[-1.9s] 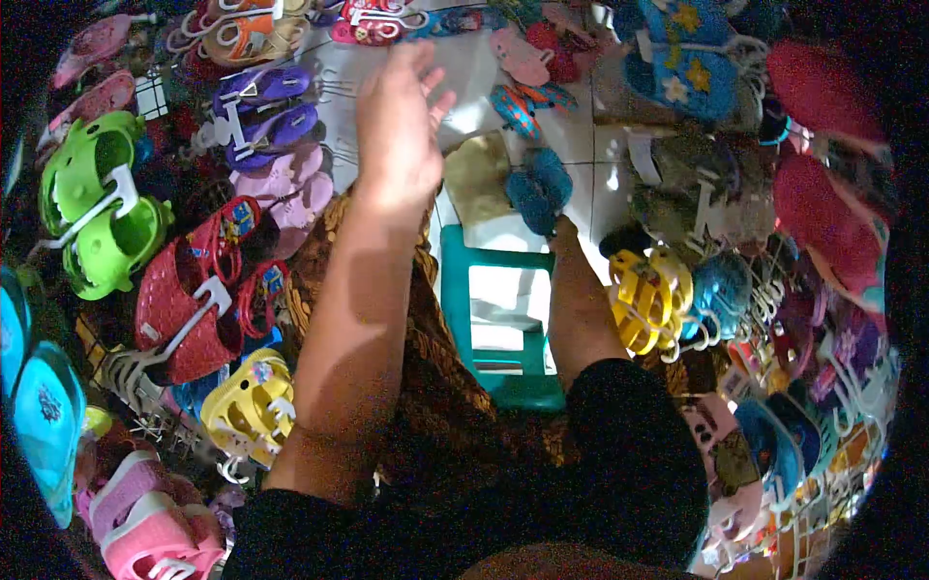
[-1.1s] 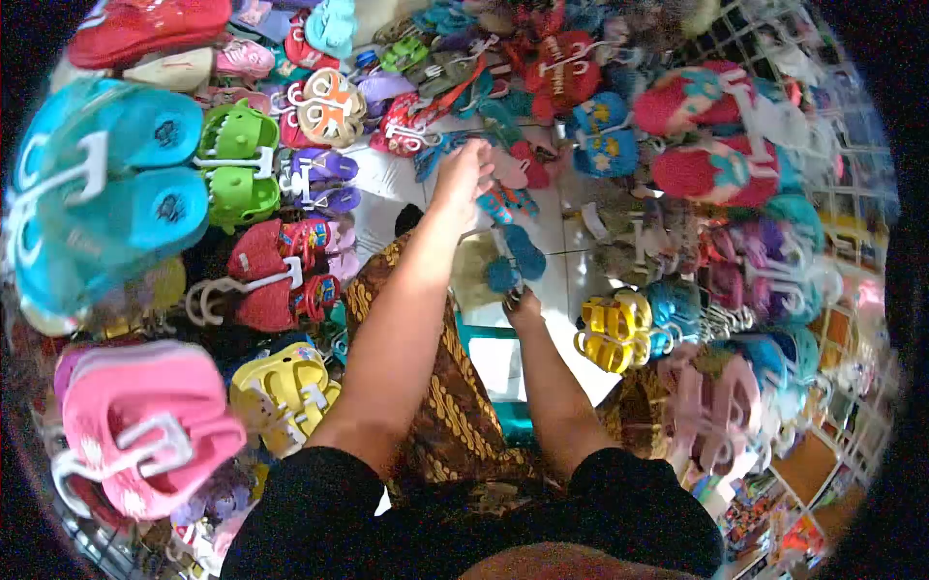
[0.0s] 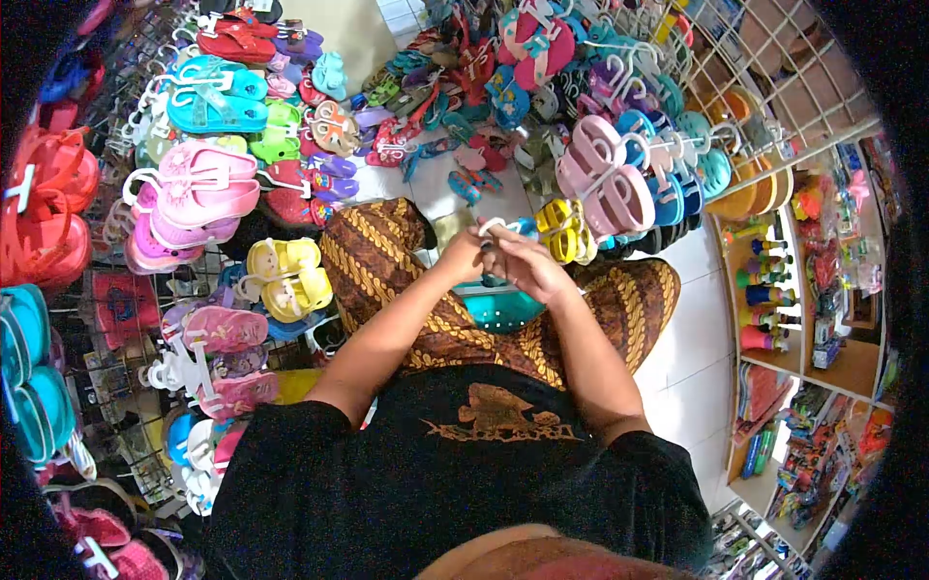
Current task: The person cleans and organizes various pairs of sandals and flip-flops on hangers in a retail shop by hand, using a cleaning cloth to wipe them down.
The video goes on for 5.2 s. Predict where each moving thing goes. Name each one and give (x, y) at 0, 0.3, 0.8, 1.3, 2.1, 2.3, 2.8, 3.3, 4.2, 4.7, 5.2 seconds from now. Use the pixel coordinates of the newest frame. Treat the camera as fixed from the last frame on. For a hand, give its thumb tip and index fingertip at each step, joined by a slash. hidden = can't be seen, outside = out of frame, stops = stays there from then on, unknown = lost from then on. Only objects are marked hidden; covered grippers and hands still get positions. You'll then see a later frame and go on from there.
blue children's sandals on white hanger: (511, 236) (476, 205) (478, 202) (470, 203) (475, 209) (445, 163) (412, 127) (405, 121) (427, 117) (447, 129) (448, 137)
pale yellow cleaning cloth: (450, 228) (450, 228) (450, 228) (450, 228) (450, 228) (450, 228) (450, 228) (450, 228) (454, 213) (472, 172) (471, 229)
left hand: (497, 253)/(494, 241) (455, 193)/(453, 194) (442, 174)/(446, 176) (432, 167)/(437, 166) (425, 164)/(440, 165) (396, 134)/(412, 134) (371, 117)/(380, 117) (371, 115)/(379, 118) (384, 118)/(397, 114) (397, 134)/(410, 131) (390, 141)/(399, 139)
right hand: (504, 243)/(482, 228) (525, 218)/(527, 207) (542, 206)/(520, 199) (518, 225)/(518, 198) (545, 227)/(526, 194) (525, 218)/(515, 212) (487, 241)/(483, 247) (471, 266)/(476, 253) (458, 200)/(458, 195) (469, 194)/(469, 154) (461, 228)/(454, 185)

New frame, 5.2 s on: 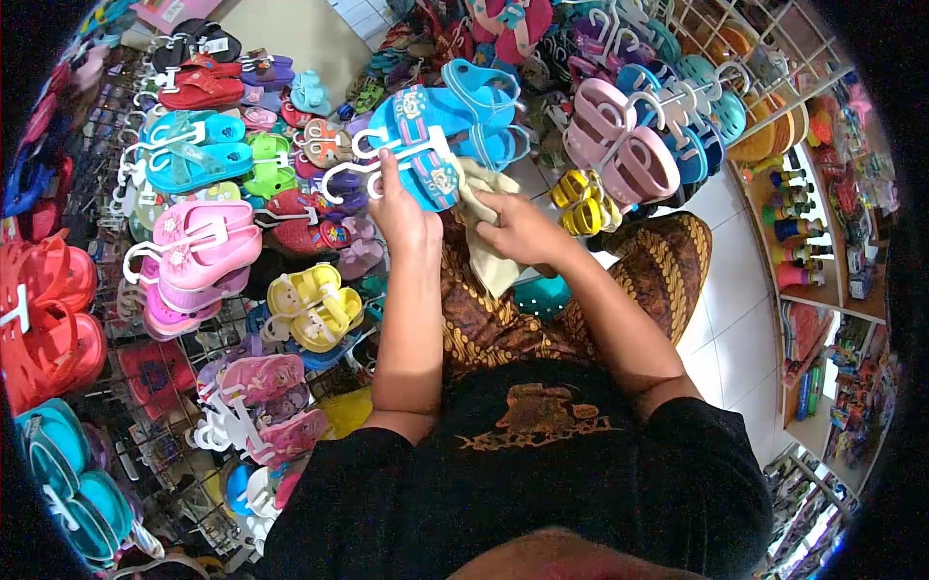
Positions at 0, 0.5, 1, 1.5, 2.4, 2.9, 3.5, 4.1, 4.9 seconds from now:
blue children's sandals on white hanger: (443, 133) (418, 204) (442, 266) (446, 269) (469, 299) (470, 296) (448, 275) (449, 282) (462, 278)
pale yellow cleaning cloth: (489, 225) (559, 263) (513, 255) (509, 260) (528, 251) (519, 237) (513, 247) (498, 268) (506, 254)
left hand: (382, 153)/(392, 147) (357, 177)/(367, 171) (425, 212)/(428, 212) (437, 216)/(437, 219) (467, 248)/(466, 250) (468, 243)/(466, 248) (426, 228)/(427, 230) (437, 233)/(437, 234) (445, 230)/(443, 238)
right hand: (478, 228)/(462, 183) (565, 246)/(552, 234) (504, 265)/(494, 244) (473, 260)/(487, 258) (526, 273)/(507, 258) (525, 252)/(506, 239) (515, 276)/(495, 249) (520, 301)/(493, 287) (528, 290)/(497, 282)

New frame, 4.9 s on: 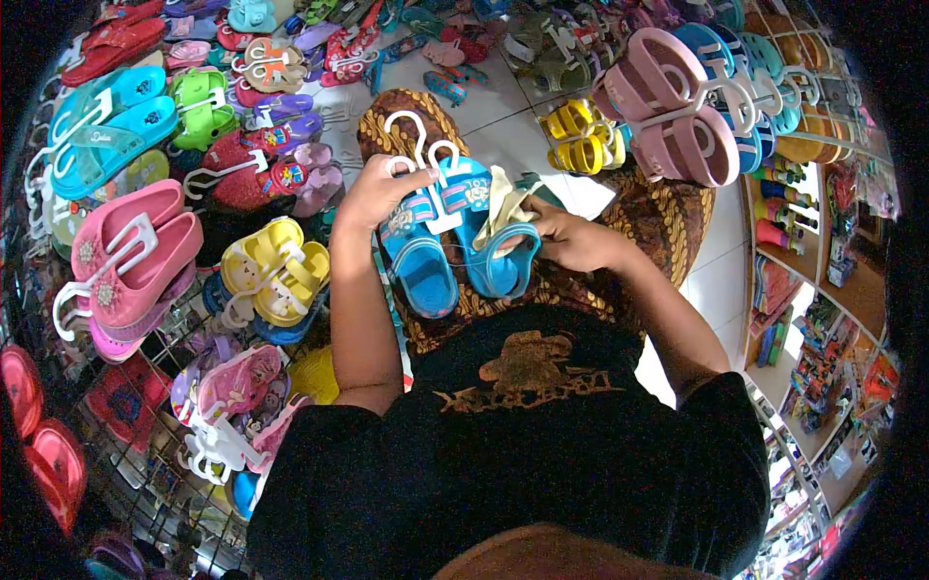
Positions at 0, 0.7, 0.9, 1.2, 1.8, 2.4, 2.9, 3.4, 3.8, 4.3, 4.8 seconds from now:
blue children's sandals on white hanger: (454, 235) (453, 227) (453, 226) (449, 207) (438, 171) (450, 166) (455, 161) (464, 152) (464, 156) (460, 151) (452, 154)
pale yellow cleaning cloth: (507, 206) (497, 145) (498, 149) (520, 130) (507, 175) (553, 194) (545, 188) (536, 192) (531, 197) (578, 219) (535, 179)
left hand: (432, 177)/(429, 185) (428, 167)/(428, 170) (429, 167)/(429, 170) (412, 150)/(413, 158) (408, 129)/(406, 148) (391, 129)/(396, 152) (400, 125)/(397, 143) (412, 118)/(408, 134) (416, 116)/(410, 132) (406, 120)/(406, 125) (399, 121)/(399, 134)
right hand: (533, 252)/(501, 246) (528, 181)/(490, 147) (527, 179)/(488, 160) (539, 153)/(514, 119) (496, 223)/(486, 192) (570, 180)/(563, 149) (526, 237)/(520, 199) (516, 246)/(513, 210) (511, 237)/(496, 199) (583, 199)/(565, 177) (502, 190)/(490, 163)

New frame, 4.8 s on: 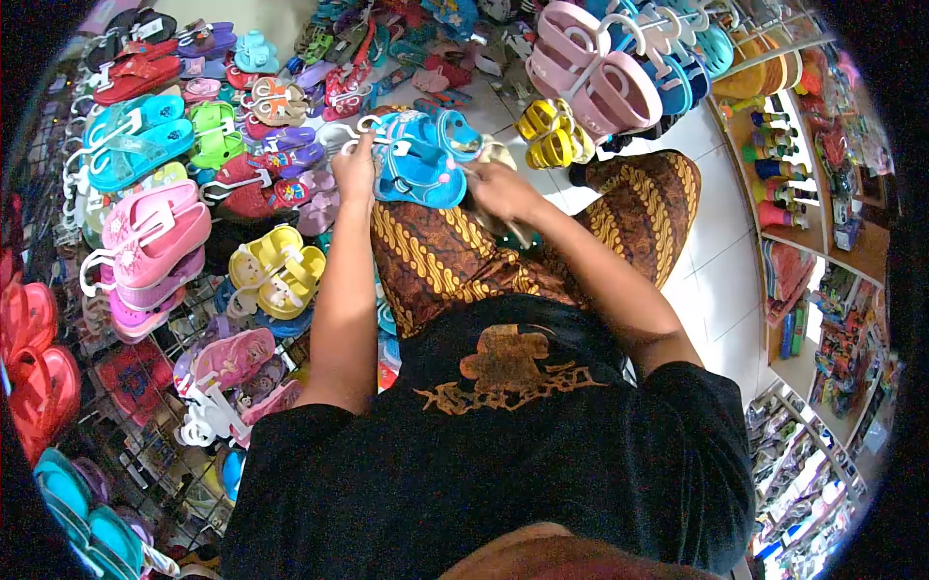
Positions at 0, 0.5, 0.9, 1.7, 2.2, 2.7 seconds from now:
blue children's sandals on white hanger: (421, 155) (418, 158) (408, 180) (404, 215) (413, 208) (375, 148)
pale yellow cleaning cloth: (496, 167) (490, 166) (515, 150) (447, 171) (458, 142) hidden
left hand: (373, 130)/(375, 142) (367, 133)/(371, 143) (360, 147)/(363, 148) (388, 161)/(387, 167) (393, 158)/(390, 162) (370, 125)/(358, 125)
right hand: (465, 179)/(456, 159) (467, 194)/(461, 172) (518, 143)/(509, 134) (471, 224)/(445, 211) (475, 165)/(459, 153) (448, 50)/(450, 9)

